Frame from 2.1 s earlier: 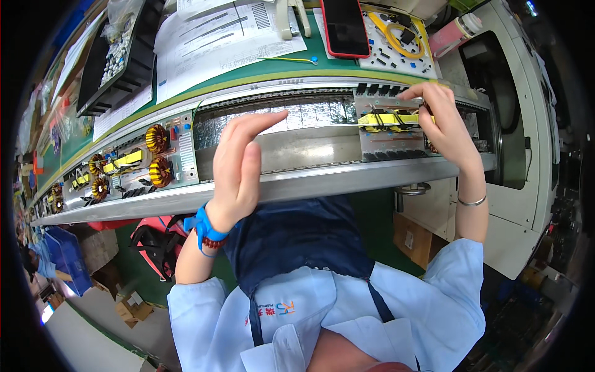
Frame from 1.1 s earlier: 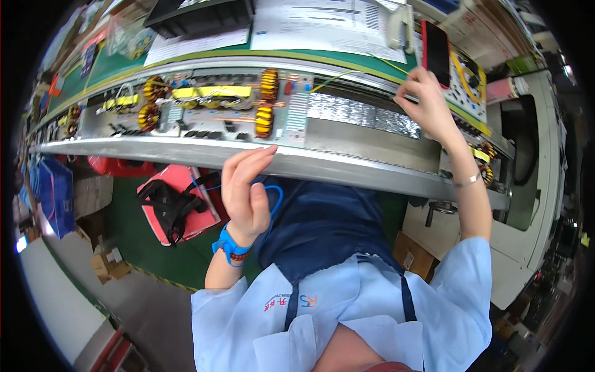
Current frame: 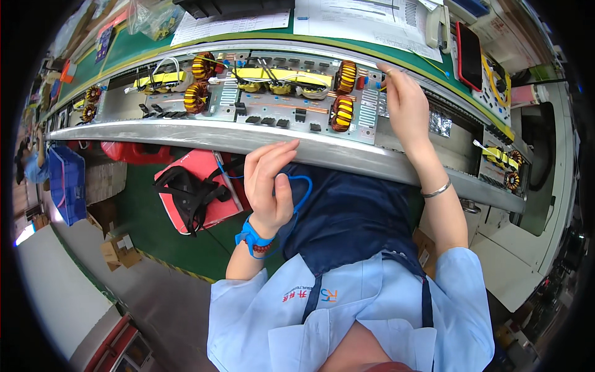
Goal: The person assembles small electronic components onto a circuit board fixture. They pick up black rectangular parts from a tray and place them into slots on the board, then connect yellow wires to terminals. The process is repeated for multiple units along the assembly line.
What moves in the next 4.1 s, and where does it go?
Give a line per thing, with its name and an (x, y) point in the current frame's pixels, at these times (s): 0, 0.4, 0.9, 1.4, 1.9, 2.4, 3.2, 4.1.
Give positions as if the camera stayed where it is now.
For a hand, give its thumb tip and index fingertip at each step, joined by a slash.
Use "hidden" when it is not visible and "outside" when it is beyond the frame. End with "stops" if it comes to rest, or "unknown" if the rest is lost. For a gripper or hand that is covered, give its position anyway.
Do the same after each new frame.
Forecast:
circuit board with yellow transformers and coils: (297, 93) (302, 94) (315, 96) (366, 108) (366, 108) (366, 108) (381, 115) (369, 113)
left hand: (285, 172)/(291, 151) (272, 170)/(278, 151) (252, 150)/(252, 128) (290, 152)/(303, 132) (290, 161)/(302, 141) (352, 181)/(368, 164) (380, 100)/(382, 91) (377, 138)/(383, 123)
right hand: (381, 82)/(384, 68) (386, 110)/(389, 107) (387, 121)/(392, 129) (440, 132)/(443, 134) (386, 161)/(383, 146) (403, 181)/(400, 170) (414, 126)/(409, 109) (415, 132)/(411, 115)

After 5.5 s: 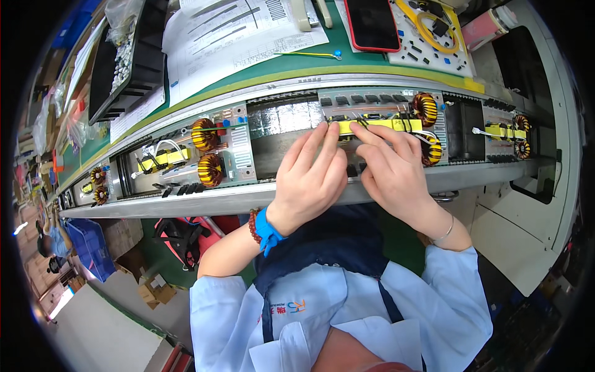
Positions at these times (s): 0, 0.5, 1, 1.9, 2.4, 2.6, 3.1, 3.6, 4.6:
circuit board with yellow transformers and coils: (507, 134) (507, 134) (507, 134) (506, 134) (506, 134) (511, 133) (527, 140) stops
circuit board with yellow transformers and coils: (381, 128) (380, 128) (381, 134) (382, 133) (384, 133) (379, 131) (371, 136) stops
left hand: (338, 163)/(337, 151) (340, 163)/(338, 153) (322, 166)/(328, 152) (344, 144)/(330, 118) (347, 144)/(333, 123) (347, 147)/(338, 111) (275, 163)/(273, 138) (355, 75)/(363, 91) (316, 114)/(326, 89)
right hand: (369, 166)/(365, 154) (362, 162)/(359, 152) (443, 157)/(444, 134) (469, 139)/(474, 131) (476, 138)/(481, 132) (481, 135)/(485, 134) (501, 134)/(503, 140) (431, 93)/(417, 89) (424, 94)/(410, 78)

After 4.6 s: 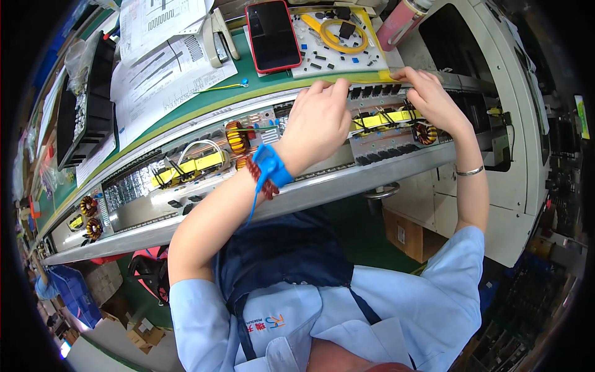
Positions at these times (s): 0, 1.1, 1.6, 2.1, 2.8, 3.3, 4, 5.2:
circuit board with yellow transformers and coils: (392, 126) (394, 124) (407, 117) stops
circuit board with coils and looped white wire: (214, 160) (219, 161) (194, 173) (188, 177) (215, 163) (202, 170) stops
left hand: (341, 113)/(346, 92) (306, 161)/(305, 162) (277, 173)/(276, 170) (254, 218)/(255, 201) (183, 236)/(180, 224) (179, 224)/(174, 209) (199, 231)/(197, 213) (193, 241)/(191, 227)
right hand: (414, 91)/(400, 80) (396, 95)/(386, 88) (340, 88)/(331, 75) (237, 108)/(240, 102) (277, 141)/(284, 133) (213, 216)/(211, 204) (292, 227)/(289, 226) (259, 220)/(242, 214)

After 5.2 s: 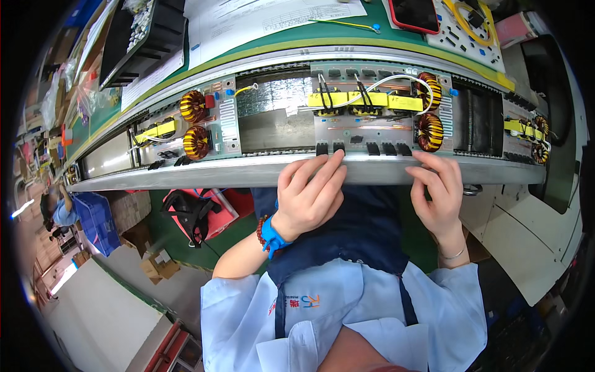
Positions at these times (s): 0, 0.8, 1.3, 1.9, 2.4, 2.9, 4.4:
circuit board with coils and looped white wire: (383, 110) (383, 110) (406, 106) (427, 108) (437, 111) (450, 115) (470, 126)
left hand: (328, 184)/(341, 169) (358, 186)/(371, 171) (344, 145)/(351, 114) (380, 146)/(382, 117) (413, 149)/(423, 131) (431, 153)/(441, 136) (487, 118)/(490, 108)
right hand: (419, 178)/(412, 169) (421, 175)/(416, 164) (393, 145)/(387, 125) (417, 143)/(416, 129) (446, 144)/(446, 124) (467, 150)/(468, 135) (494, 144)/(493, 124)

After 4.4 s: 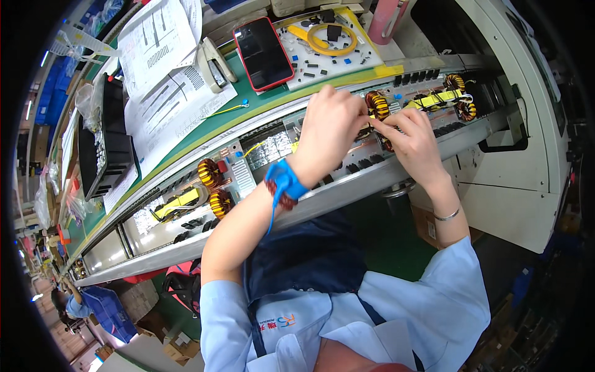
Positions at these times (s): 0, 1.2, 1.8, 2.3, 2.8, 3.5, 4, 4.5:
circuit board with yellow transformers and coils: (439, 100) (453, 102) (451, 95) (465, 84) hidden hidden hidden hidden
circuit board with coils and looped white wire: (353, 138) (375, 130) (375, 130) (375, 130) (386, 117) (387, 111) (314, 143) (271, 161)
circuit board with coils and yellow lead: (198, 195) (217, 186) (233, 176) (229, 170) (177, 199) (149, 225) (138, 226) (138, 214)
left hand: (364, 121)/(360, 112) (321, 173)/(319, 171) (328, 172)/(316, 171) (317, 160)/(311, 159) (256, 176)/(251, 176) (212, 199)/(206, 203) (192, 203)/(187, 208) (203, 144)/(233, 141)
right hand: (391, 137)/(376, 121) (430, 116)/(437, 87) (440, 106)/(447, 86) (466, 86)/(473, 76) (455, 93)/(453, 80) (433, 98)/(428, 95) (389, 122)/(376, 119) (327, 95)/(312, 93)

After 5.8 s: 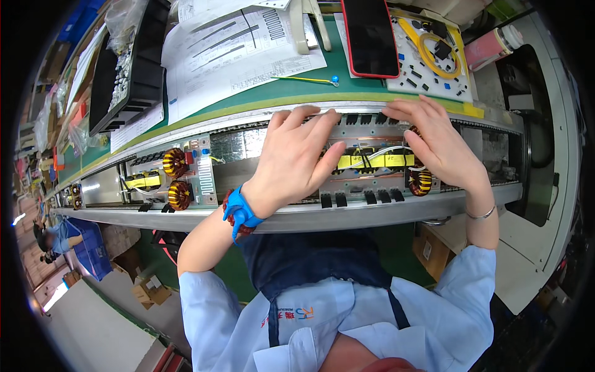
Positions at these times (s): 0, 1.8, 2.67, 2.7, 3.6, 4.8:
circuit board with coils and looped white wire: (372, 161) (374, 182) stops
circuit board with coils and yellow lead: (163, 180) (163, 180) (201, 175) (203, 174) (196, 185) (240, 167)
left hand: (338, 147)/(339, 113) (211, 251)/(208, 240) (203, 244)/(201, 241) (203, 243)/(201, 241) (215, 207)/(216, 185) (218, 224)/(217, 207)
right hand: (408, 135)/(394, 108) (325, 105)/(329, 100) (287, 152)/(299, 146) (294, 149)/(306, 139) (307, 167)/(289, 141) (264, 228)/(250, 221)

